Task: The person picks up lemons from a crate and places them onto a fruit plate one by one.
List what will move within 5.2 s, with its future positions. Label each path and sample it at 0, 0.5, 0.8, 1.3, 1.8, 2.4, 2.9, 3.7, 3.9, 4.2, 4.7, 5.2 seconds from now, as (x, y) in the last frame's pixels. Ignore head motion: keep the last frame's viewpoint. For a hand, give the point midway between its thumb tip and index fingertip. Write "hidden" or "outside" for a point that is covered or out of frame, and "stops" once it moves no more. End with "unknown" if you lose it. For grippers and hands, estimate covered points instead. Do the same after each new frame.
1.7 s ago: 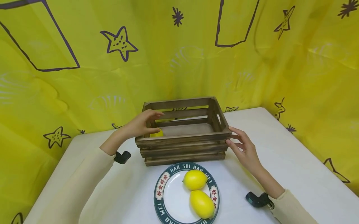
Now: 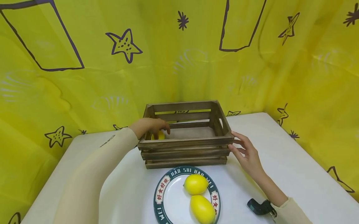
yellow lemon: (158, 136) (158, 136) (159, 136) (162, 135) (168, 135) (174, 130) (171, 126) (163, 122) (162, 123) (163, 125) (169, 136) (176, 155)
left hand: (167, 136) (166, 141) (162, 140) (165, 140) (171, 138) (179, 132) (176, 128) (169, 122) (168, 123) (168, 126) (173, 139) (180, 160)

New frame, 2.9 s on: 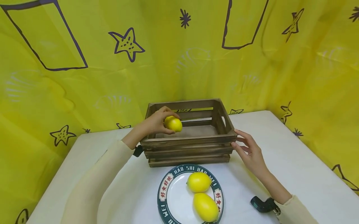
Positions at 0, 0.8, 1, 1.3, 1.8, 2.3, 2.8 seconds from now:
yellow lemon: (173, 124) (166, 121) (164, 121) (166, 124) (172, 134) (179, 153) hidden
left hand: (179, 126) (172, 121) (171, 122) (171, 125) (176, 137) (183, 159) unknown

